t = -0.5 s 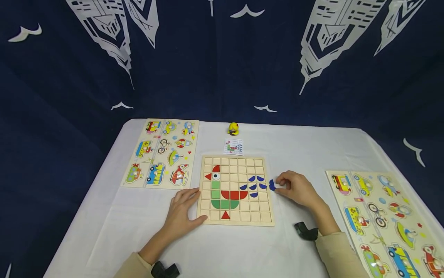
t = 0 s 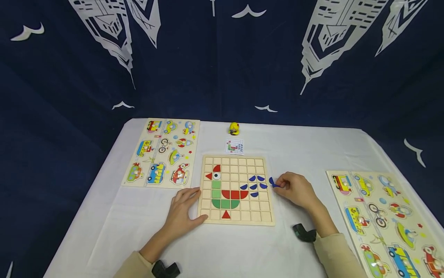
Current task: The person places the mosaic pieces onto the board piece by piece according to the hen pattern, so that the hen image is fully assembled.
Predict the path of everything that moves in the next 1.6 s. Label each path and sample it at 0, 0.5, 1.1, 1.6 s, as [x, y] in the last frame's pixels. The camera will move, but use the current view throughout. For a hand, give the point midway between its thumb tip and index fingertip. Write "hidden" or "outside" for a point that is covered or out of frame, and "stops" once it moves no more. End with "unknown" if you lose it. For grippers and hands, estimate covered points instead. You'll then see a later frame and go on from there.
blue semicircle mosaic piece: [275, 185] [263, 195] stops
right hand: [279, 189] [272, 194] [278, 181] unknown

